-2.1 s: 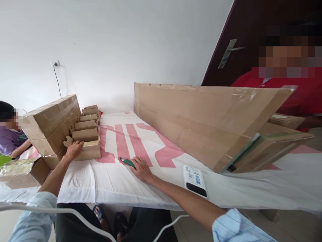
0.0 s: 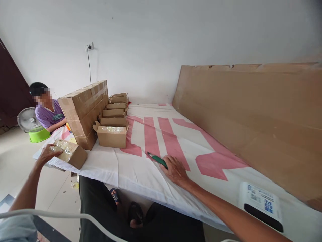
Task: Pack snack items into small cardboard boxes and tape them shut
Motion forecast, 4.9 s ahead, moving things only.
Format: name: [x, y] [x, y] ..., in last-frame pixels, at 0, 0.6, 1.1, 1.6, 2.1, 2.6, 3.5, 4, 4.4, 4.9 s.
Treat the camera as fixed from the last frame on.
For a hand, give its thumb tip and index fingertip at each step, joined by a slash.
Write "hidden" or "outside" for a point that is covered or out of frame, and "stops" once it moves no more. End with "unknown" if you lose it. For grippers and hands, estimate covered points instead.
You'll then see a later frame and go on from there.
green utility knife: [158, 160] [158, 156] [142, 154] [146, 149] [118, 158] [118, 156] [140, 154] [158, 154] [152, 150] [145, 138]
small taped cardboard box: [69, 154] [116, 168] [119, 168] [124, 168] [123, 169] [122, 169] [126, 168] [130, 172] stops
left hand: [65, 150]/[57, 147] [102, 160]/[98, 152] [98, 160]/[100, 159] [105, 167]/[107, 157] [107, 167]/[109, 157] [107, 167]/[109, 159] [108, 167]/[112, 158] [110, 167]/[113, 159] [115, 169]/[117, 158] [114, 168]/[115, 156]
right hand: [161, 163]/[162, 163] [159, 160]/[162, 163] [139, 156]/[140, 161] [145, 153]/[145, 155] [124, 158]/[123, 161] [122, 154]/[124, 158] [140, 153]/[148, 156] [157, 150]/[159, 155] [152, 147]/[154, 152] [150, 138]/[147, 140]

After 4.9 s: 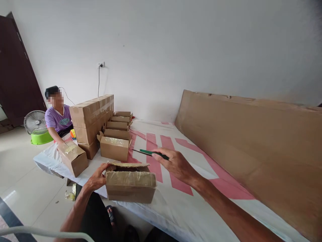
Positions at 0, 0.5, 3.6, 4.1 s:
green utility knife: [149, 153] [158, 175] [175, 182] [175, 182]
small taped cardboard box: [130, 184] [123, 177] stops
left hand: [115, 179]/[117, 167] [110, 172]/[110, 163] [119, 180]/[112, 162] unknown
right hand: [154, 154]/[150, 155] [160, 179]/[158, 178] [127, 171]/[124, 165] [128, 171]/[124, 165]

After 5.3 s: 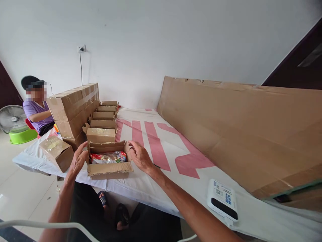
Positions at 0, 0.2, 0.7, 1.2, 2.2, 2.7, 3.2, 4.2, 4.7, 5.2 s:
green utility knife: [157, 167] [157, 167] [157, 167] [142, 158] hidden hidden [154, 167] stops
small taped cardboard box: [109, 161] [109, 164] [109, 161] [110, 162] [109, 162] [110, 160] [118, 164] stops
red and clear snack bag: [108, 158] [108, 158] [108, 158] [108, 158] [107, 158] [107, 154] [110, 146] [111, 132] stops
left hand: [87, 151]/[89, 142] [85, 156]/[88, 153] [101, 171]/[98, 146] [102, 173]/[98, 147] [101, 168]/[96, 146] [99, 167]/[94, 142] [100, 154]/[93, 138] [109, 153]/[113, 142] [106, 147]/[103, 137] [105, 145]/[104, 135]
right hand: [131, 150]/[125, 142] [131, 152]/[127, 152] [121, 154]/[119, 149] [142, 165]/[143, 161] [120, 155]/[121, 158] [117, 142]/[118, 146] [122, 128]/[123, 133] [116, 128]/[111, 126] [118, 136]/[113, 130] [115, 139]/[113, 134]

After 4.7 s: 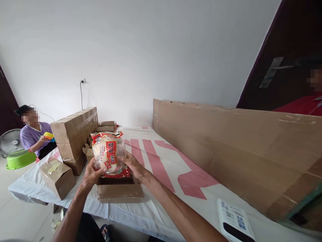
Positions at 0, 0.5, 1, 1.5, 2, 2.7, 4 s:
red and clear snack bag: [109, 155] [110, 152] [112, 160] [113, 160] [110, 156] [107, 151] [131, 134]
left hand: [107, 168]/[104, 158] [106, 165]/[106, 156] [107, 174]/[105, 162] [108, 174]/[107, 164] [104, 167]/[101, 159] [104, 164]/[100, 157] [116, 206]/[120, 194]
right hand: [117, 156]/[113, 150] [115, 160]/[114, 154] [121, 155]/[116, 155] [121, 141]/[122, 144] [116, 158]/[112, 153] [112, 157]/[112, 156] [139, 142]/[138, 143]

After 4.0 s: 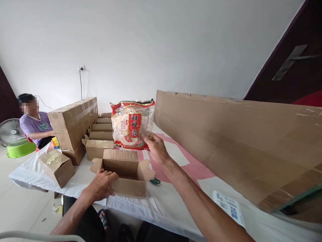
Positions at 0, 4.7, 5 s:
small taped cardboard box: [122, 174] [132, 177] [125, 176]
red and clear snack bag: [132, 125] [102, 144] [102, 144]
left hand: [114, 194]/[119, 183] [125, 177]/[125, 166] [119, 185]/[121, 182]

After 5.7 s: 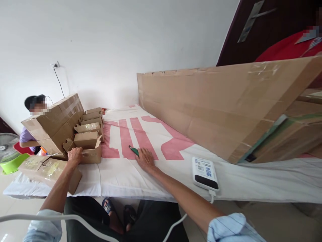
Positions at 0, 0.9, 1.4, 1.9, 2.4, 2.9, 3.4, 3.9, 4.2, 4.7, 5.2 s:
green utility knife: [135, 151] [135, 152] [137, 154] [138, 154] [139, 151] [115, 157] [117, 150] [118, 149] [117, 146] [97, 162] [92, 162]
small taped cardboard box: [56, 175] [56, 175] [56, 175] [56, 179] [87, 186] [94, 185] [100, 178] [101, 177] [99, 178] stops
left hand: [80, 154]/[82, 154] [81, 155]/[82, 154] [80, 162]/[81, 152] [70, 186]/[68, 171] [84, 178]/[83, 168] [78, 175]/[81, 171] [87, 175]/[87, 169] [85, 174]/[89, 171] [86, 176]/[90, 171] [89, 177]/[92, 171] [88, 178]/[91, 171]
right hand: [137, 155]/[137, 153] [138, 155]/[137, 153] [139, 157]/[139, 155] [140, 157]/[139, 155] [140, 153]/[138, 151] [116, 161]/[115, 160] [118, 152]/[117, 151] [119, 151]/[118, 149] [118, 148]/[118, 146] [100, 163]/[100, 166] [94, 161]/[94, 164]

